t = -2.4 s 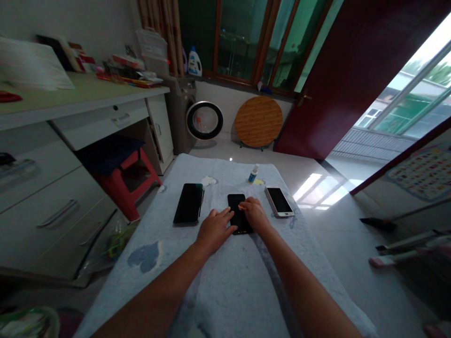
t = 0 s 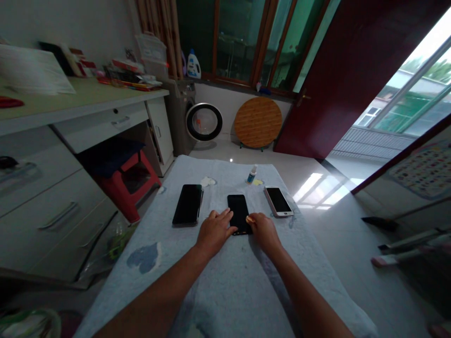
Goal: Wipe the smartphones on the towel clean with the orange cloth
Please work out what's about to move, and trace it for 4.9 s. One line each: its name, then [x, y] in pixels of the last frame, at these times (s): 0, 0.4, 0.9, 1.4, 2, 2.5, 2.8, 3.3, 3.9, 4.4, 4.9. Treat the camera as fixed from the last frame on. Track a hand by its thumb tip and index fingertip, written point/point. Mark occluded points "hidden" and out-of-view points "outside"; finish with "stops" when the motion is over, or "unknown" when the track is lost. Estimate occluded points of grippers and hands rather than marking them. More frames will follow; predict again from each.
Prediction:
orange cloth: [250, 220] [254, 230] [250, 215] [248, 213] [249, 212] [238, 217] [236, 216] [234, 218] [237, 202] [223, 195] [237, 195]
left hand: [235, 228]/[235, 214] [235, 229]/[235, 214] [239, 238]/[234, 214] [240, 231]/[235, 214] [236, 227]/[225, 203] [231, 237]/[225, 209] [232, 236]/[226, 217] [233, 236]/[228, 216] stops
right hand: [251, 220]/[247, 221] [255, 233]/[250, 233] [251, 219]/[246, 216] [243, 214]/[241, 210] [247, 214]/[246, 208] [241, 220]/[235, 218] [238, 218]/[234, 217] [236, 221]/[231, 221] [238, 202]/[234, 203] [223, 194]/[221, 197] [240, 194]/[236, 194]

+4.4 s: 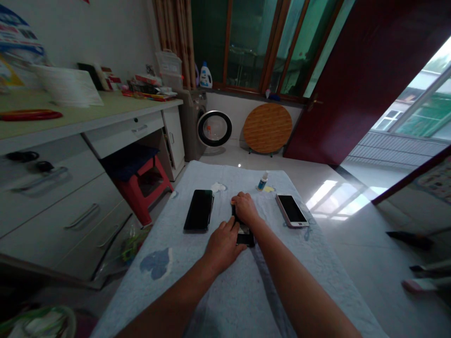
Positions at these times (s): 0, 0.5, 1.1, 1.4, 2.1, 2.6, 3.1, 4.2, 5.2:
orange cloth: [233, 202] [248, 202] [254, 232] [254, 242] [247, 201] [233, 205] hidden [241, 237] [235, 201]
left hand: [244, 244]/[242, 224] [245, 245]/[241, 223] [246, 246]/[242, 224] [246, 246]/[241, 224] [241, 246]/[242, 224] [240, 245]/[239, 216] [234, 243]/[232, 207] [241, 243]/[239, 217] [242, 245]/[243, 222]
right hand: [234, 201]/[232, 204] [251, 201]/[247, 201] [255, 232]/[250, 233] [258, 244]/[251, 244] [249, 202]/[246, 202] [235, 204]/[232, 206] [237, 242]/[233, 247] [243, 244]/[240, 248] [236, 200]/[236, 203]

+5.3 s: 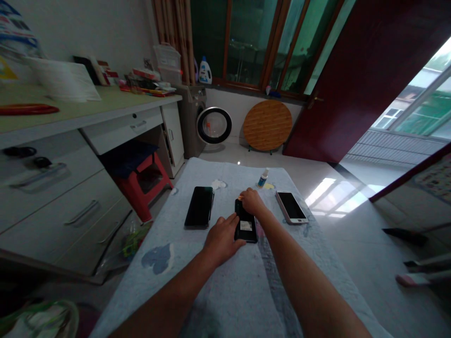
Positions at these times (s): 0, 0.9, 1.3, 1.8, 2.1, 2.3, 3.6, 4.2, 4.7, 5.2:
orange cloth: [240, 197] [259, 238] [252, 244] [240, 242] [259, 240] [251, 239] [244, 237] [245, 201] [235, 203] [235, 201]
left hand: [243, 242]/[242, 218] [244, 241]/[240, 218] [234, 230]/[241, 218] [230, 230]/[240, 218] [230, 235]/[240, 218] [240, 243]/[240, 218] stops
right hand: [242, 197]/[241, 199] [259, 238]/[256, 240] [255, 243]/[251, 247] [239, 240]/[239, 243] [259, 238]/[257, 242] [253, 239]/[250, 243] [246, 239]/[240, 240] [244, 202]/[242, 205] [237, 204]/[234, 207] [237, 200]/[234, 202]

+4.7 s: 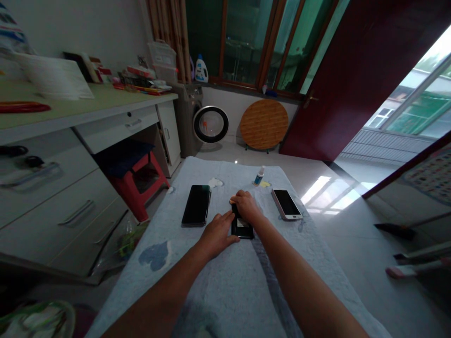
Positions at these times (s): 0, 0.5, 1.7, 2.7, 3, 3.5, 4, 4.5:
orange cloth: [232, 201] [232, 198] [232, 196] [252, 213] [255, 232] [252, 242] [249, 237] [246, 232]
left hand: [238, 238]/[241, 214] [239, 238]/[241, 215] [238, 237]/[240, 214] [238, 238]/[238, 216] [239, 238]/[238, 216] [232, 226]/[238, 217] [229, 229]/[237, 216] [240, 240]/[238, 216]
right hand: [234, 202]/[231, 204] [234, 198]/[231, 200] [234, 196]/[231, 198] [253, 213]/[251, 217] [256, 231]/[253, 238] [256, 243]/[253, 246] [230, 238]/[230, 240] [249, 233]/[243, 235]

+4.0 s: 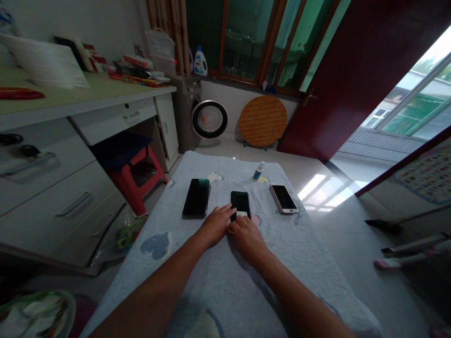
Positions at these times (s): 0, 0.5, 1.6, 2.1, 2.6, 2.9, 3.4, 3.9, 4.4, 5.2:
orange cloth: [248, 229] [245, 224] [237, 209] [238, 200] [237, 202] [236, 204] [235, 206] [241, 191] [249, 212] [270, 210]
left hand: [228, 221]/[237, 209] [239, 232]/[237, 209] [236, 229]/[235, 204] [237, 229]/[237, 205] [237, 229]/[230, 192] [237, 229]/[229, 193] [237, 229]/[231, 198] [238, 229]/[237, 208] stops
right hand: [230, 229]/[229, 232] [248, 225]/[242, 227] [239, 214]/[234, 214] [238, 204]/[233, 205] [234, 197]/[229, 199] [232, 214]/[228, 216] [236, 211]/[232, 213] [243, 191]/[240, 195] [250, 214]/[247, 218] [265, 218]/[267, 205]

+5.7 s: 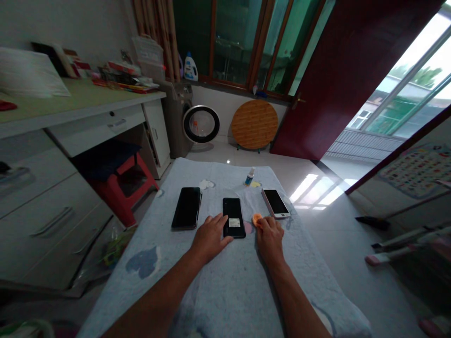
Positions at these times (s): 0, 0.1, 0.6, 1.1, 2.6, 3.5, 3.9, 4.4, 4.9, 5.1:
black smartphone with white sticker on its back: [233, 217] [233, 217] [232, 217] [231, 217] [231, 216] [275, 197] stops
left hand: [230, 237]/[228, 217] [230, 237]/[228, 218] [220, 220]/[226, 213] [219, 221]/[226, 210] [219, 220]/[225, 208] [218, 217]/[225, 206] [219, 218]/[226, 207] stops
right hand: [259, 225]/[256, 223] [259, 228]/[257, 222] [228, 232]/[233, 216] [229, 232]/[229, 222] [224, 229]/[235, 213] [275, 207]/[281, 194] stops

